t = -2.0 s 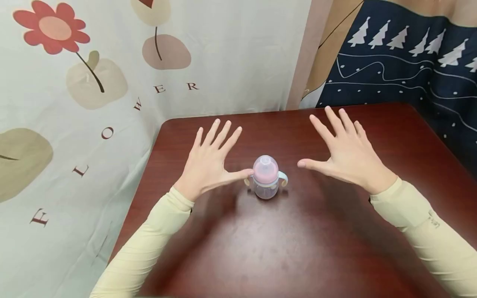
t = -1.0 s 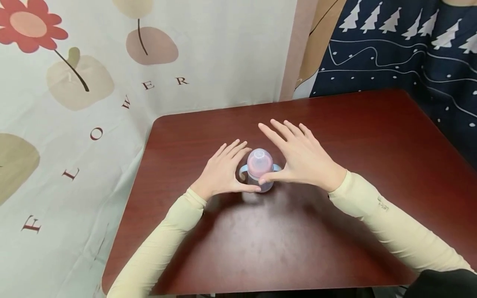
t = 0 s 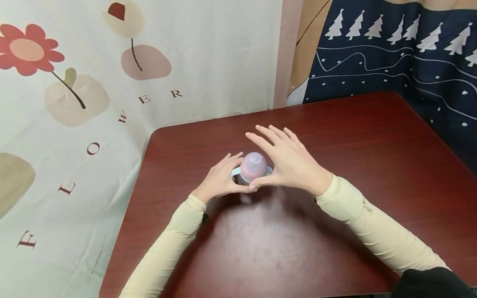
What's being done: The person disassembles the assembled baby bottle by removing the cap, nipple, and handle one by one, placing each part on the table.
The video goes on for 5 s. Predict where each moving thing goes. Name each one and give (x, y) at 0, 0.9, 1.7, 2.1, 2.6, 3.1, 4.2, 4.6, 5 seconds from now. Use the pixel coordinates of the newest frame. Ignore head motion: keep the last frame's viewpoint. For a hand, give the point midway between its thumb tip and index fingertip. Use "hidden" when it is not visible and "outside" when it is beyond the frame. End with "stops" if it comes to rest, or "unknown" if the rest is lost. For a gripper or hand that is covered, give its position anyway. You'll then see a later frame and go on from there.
clear baby bottle body: (248, 180) (236, 160) (234, 157) (235, 156) (240, 157) (237, 159) (233, 158) stops
clear dome cap: (254, 162) (258, 142) (259, 137) (262, 136) (261, 139) (271, 131) (310, 122) stops
pink nipple collar with straw: (253, 171) (250, 149) (252, 144) (253, 144) (256, 144) (257, 146) (251, 142) stops
light blue handle ring: (247, 176) (241, 152) (242, 149) (245, 148) (248, 148) (247, 151) (241, 148) stops
left hand: (247, 175) (242, 158) (240, 157) (242, 156) (244, 159) (241, 161) (237, 158) stops
right hand: (242, 161) (246, 146) (251, 143) (253, 142) (258, 142) (276, 131) (312, 120) (312, 120) (299, 111)

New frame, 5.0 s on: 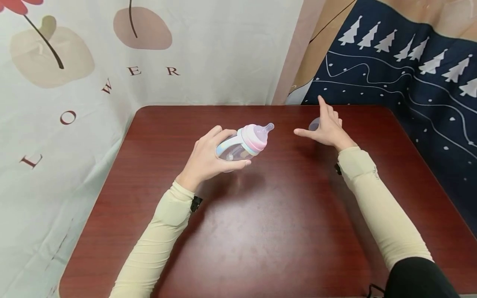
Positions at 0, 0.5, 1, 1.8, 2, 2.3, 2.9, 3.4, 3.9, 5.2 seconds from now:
pink nipple collar with straw: (256, 137) (258, 138) (262, 142) (263, 144) (265, 148) (263, 143) (265, 144) (267, 139) (270, 140) (281, 126)
light blue handle ring: (245, 142) (247, 143) (247, 146) (248, 148) (249, 152) (250, 146) (252, 147) (251, 144) (254, 144) (256, 144)
left hand: (237, 152) (238, 152) (240, 155) (243, 158) (246, 161) (243, 156) (242, 151) stops
right hand: (302, 112) (272, 115) (254, 148) (251, 148) (253, 153) (263, 131) (261, 127) (260, 136) (271, 124) (272, 126)

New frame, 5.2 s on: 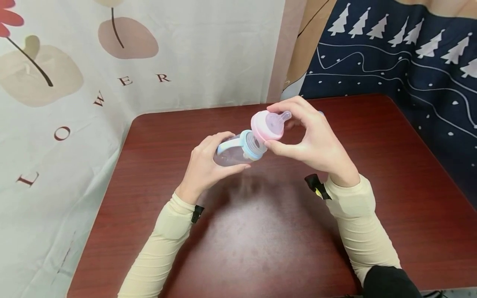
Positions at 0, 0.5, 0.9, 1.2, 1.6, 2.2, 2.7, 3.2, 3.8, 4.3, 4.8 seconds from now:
pink nipple collar with straw: (269, 127) (286, 110) (297, 100) (302, 100) (304, 106) (303, 118) (301, 123) (290, 119) (278, 118) (278, 120) (276, 123)
light blue handle ring: (248, 146) (249, 145) (249, 145) (249, 145) (248, 144) (247, 142) (247, 142) (244, 140) (243, 140) stops
right hand: (260, 128) (278, 112) (289, 99) (292, 99) (295, 105) (295, 117) (292, 121) (283, 118) (271, 115) (272, 115) (264, 121)

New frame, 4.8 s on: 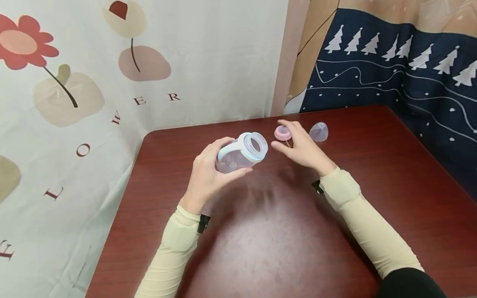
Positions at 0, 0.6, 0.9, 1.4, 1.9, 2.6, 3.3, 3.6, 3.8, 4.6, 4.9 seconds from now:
clear baby bottle body: (239, 154) (239, 153) (240, 154) (240, 154) (241, 154) (240, 153) (238, 152) (238, 151) (236, 150) (234, 149) (231, 147)
light blue handle ring: (250, 147) (250, 146) (252, 145) (256, 140) (261, 119) (252, 99) (253, 129) (256, 129) (257, 129) (256, 131) (254, 134)
left hand: (235, 156) (236, 155) (236, 155) (236, 156) (237, 157) (236, 156) (233, 154) (233, 154) (232, 153) (229, 152) (226, 148)
right hand: (270, 133) (247, 159) (249, 158) (254, 155) (260, 138) (259, 123) (260, 140) (260, 142) (260, 142) (262, 138) (266, 136)

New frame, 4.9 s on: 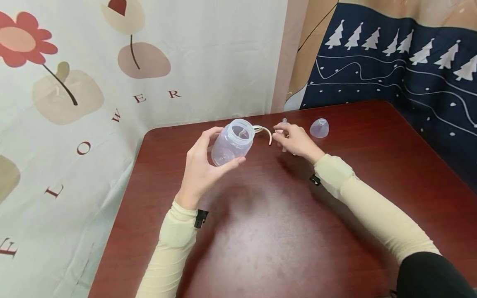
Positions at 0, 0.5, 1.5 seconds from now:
clear baby bottle body: (233, 143) (222, 132) (218, 134)
left hand: (227, 144) (216, 131) (210, 131)
right hand: (267, 132) (270, 137) (273, 145)

